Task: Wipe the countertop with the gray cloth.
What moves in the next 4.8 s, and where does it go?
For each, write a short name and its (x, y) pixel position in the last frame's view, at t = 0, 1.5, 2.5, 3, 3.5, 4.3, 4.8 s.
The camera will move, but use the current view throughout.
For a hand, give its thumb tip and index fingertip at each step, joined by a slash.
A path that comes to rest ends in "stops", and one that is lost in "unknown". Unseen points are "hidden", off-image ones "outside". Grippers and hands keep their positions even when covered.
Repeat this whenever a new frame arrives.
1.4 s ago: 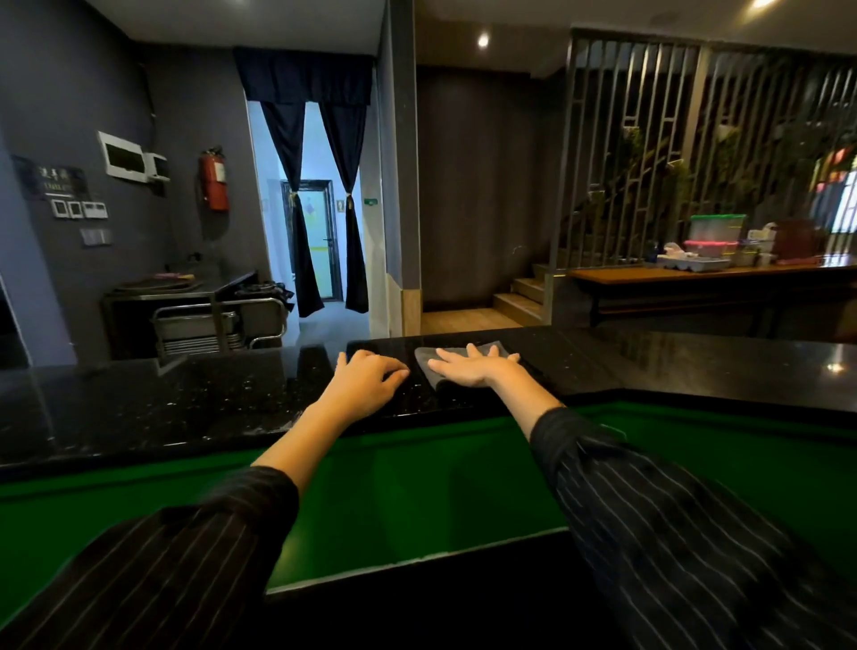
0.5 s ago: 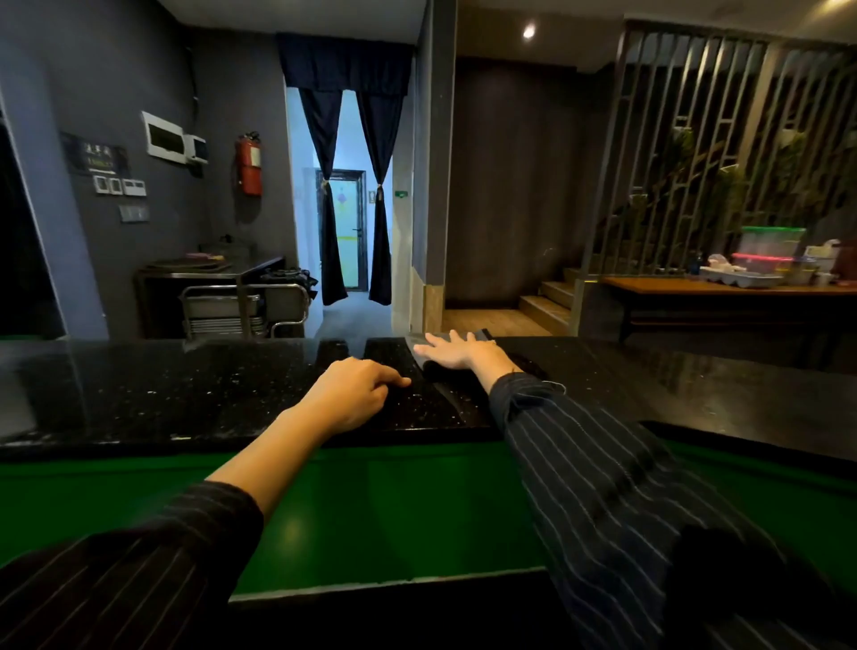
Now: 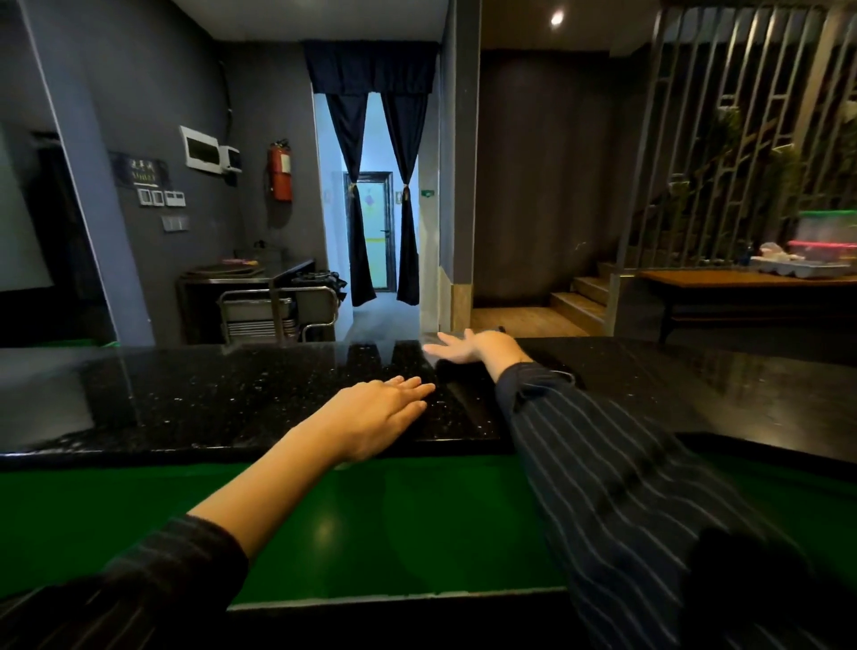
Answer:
gray cloth: (462, 344) (337, 361) (485, 370) (536, 395) (273, 397) (281, 366) (359, 347)
left hand: (424, 402)/(436, 379) (354, 460)/(361, 405) (356, 462)/(365, 406) (218, 457)/(261, 400) (176, 454)/(207, 408) (75, 457)/(164, 401) (94, 456)/(166, 401)
right hand: (418, 350)/(443, 337) (319, 377)/(333, 355) (438, 370)/(463, 357) (493, 391)/(513, 375) (221, 400)/(267, 379) (230, 372)/(279, 354) (324, 350)/(369, 345)

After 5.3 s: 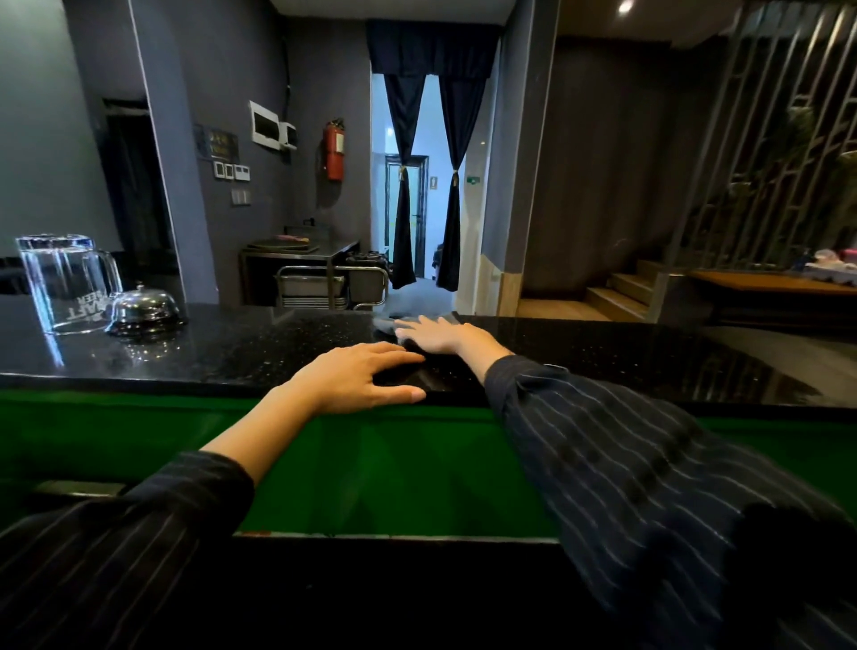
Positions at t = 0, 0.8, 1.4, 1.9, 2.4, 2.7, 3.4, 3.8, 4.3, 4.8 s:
gray cloth: (412, 326) (431, 371) (414, 359) (402, 361) (395, 346) (391, 367) (416, 321) (393, 320) (397, 321) (304, 345)
left hand: (421, 394)/(426, 356) (408, 345)/(399, 356) (387, 317)/(376, 314) (464, 369)/(456, 349) (453, 347)/(439, 334) (444, 371)/(443, 352) (451, 343)/(451, 329) (425, 329)/(425, 315) (431, 340)/(432, 326) (349, 356)/(355, 339)
right hand: (386, 334)/(397, 326) (384, 372)/(390, 346) (414, 309)/(417, 326) (494, 358)/(496, 361) (492, 361)/(494, 358) (491, 351)/(494, 358) (477, 349)/(473, 346) (480, 352)/(474, 350) (486, 351)/(475, 348) (389, 347)/(395, 365)

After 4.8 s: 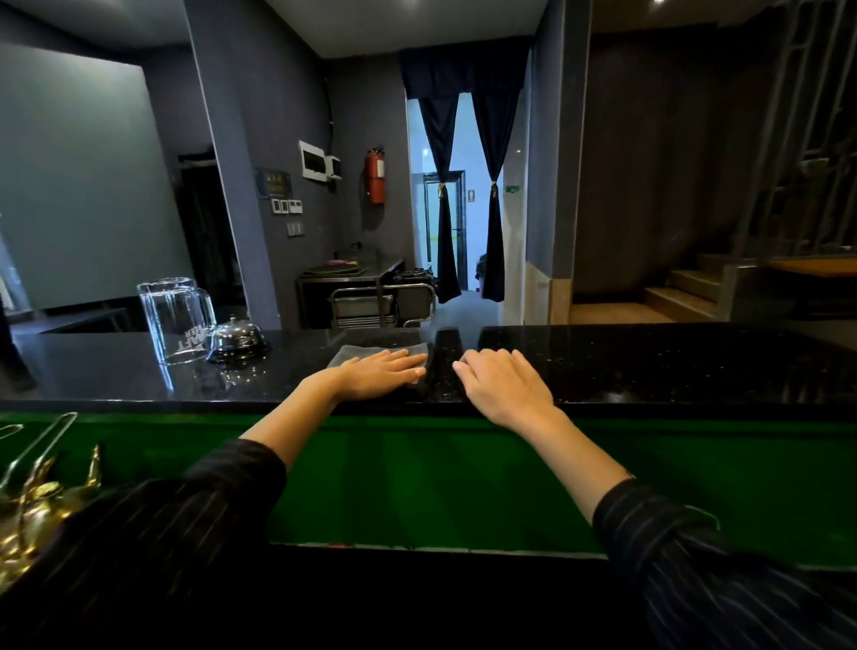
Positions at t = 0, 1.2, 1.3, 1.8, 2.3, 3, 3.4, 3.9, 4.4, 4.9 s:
gray cloth: (378, 363) (318, 361) (350, 367) (284, 371) (346, 373) (338, 333) (442, 346) (324, 369) (445, 380) (289, 376)
left hand: (420, 371)/(423, 355) (366, 363)/(368, 351) (401, 375)/(399, 360) (342, 367)/(338, 355) (401, 371)/(395, 361) (382, 331)/(377, 325) (491, 361)/(484, 350) (382, 369)/(375, 359) (506, 380)/(497, 366) (344, 374)/(345, 362)
right hand: (460, 361)/(465, 378) (454, 370)/(463, 365) (455, 371)/(464, 367) (457, 371)/(462, 367) (507, 360)/(506, 366) (475, 368)/(478, 359) (486, 371)/(491, 371) (620, 377)/(629, 375) (620, 376)/(627, 371) (433, 400)/(445, 385)

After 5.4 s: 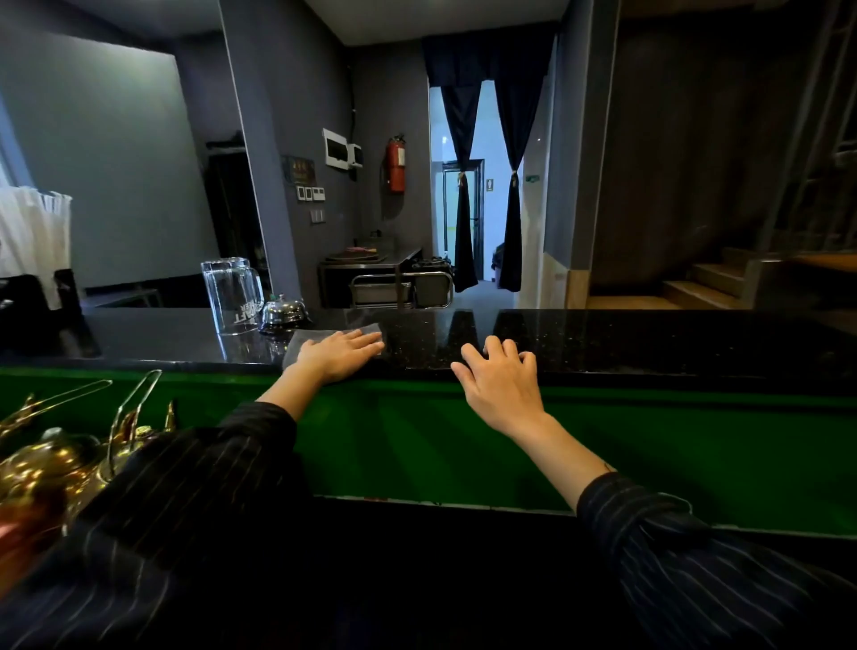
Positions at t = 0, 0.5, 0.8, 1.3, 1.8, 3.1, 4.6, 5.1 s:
gray cloth: (329, 346) (504, 354) (617, 353) (689, 348) (631, 316) (781, 326) (788, 311) (836, 327)
left hand: (378, 344)/(377, 334) (565, 355)/(551, 339) (688, 354)/(665, 338) (769, 352)/(735, 336) (706, 315)/(655, 311) outside/(819, 325) outside/(813, 314) outside
right hand: (458, 363)/(469, 357) (603, 333)/(591, 332) (743, 347)/(743, 345) (804, 354)/(798, 345) (805, 357)/(793, 343) outside outside outside

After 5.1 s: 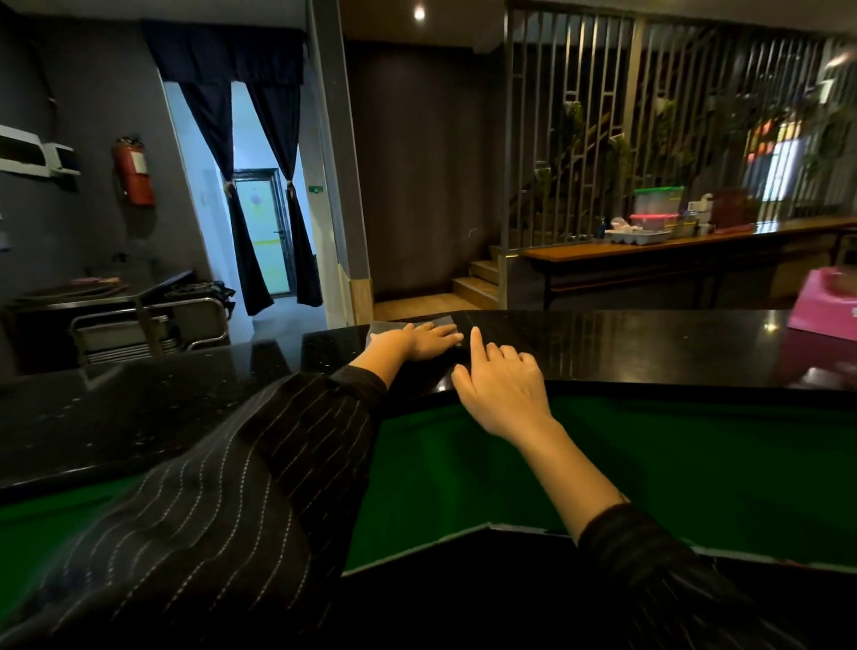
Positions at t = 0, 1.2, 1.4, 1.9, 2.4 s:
gray cloth: (411, 335) outside outside outside outside
left hand: (459, 349)/(449, 332) outside outside outside outside
right hand: (460, 362)/(480, 329) (70, 554)/(92, 470) outside outside outside

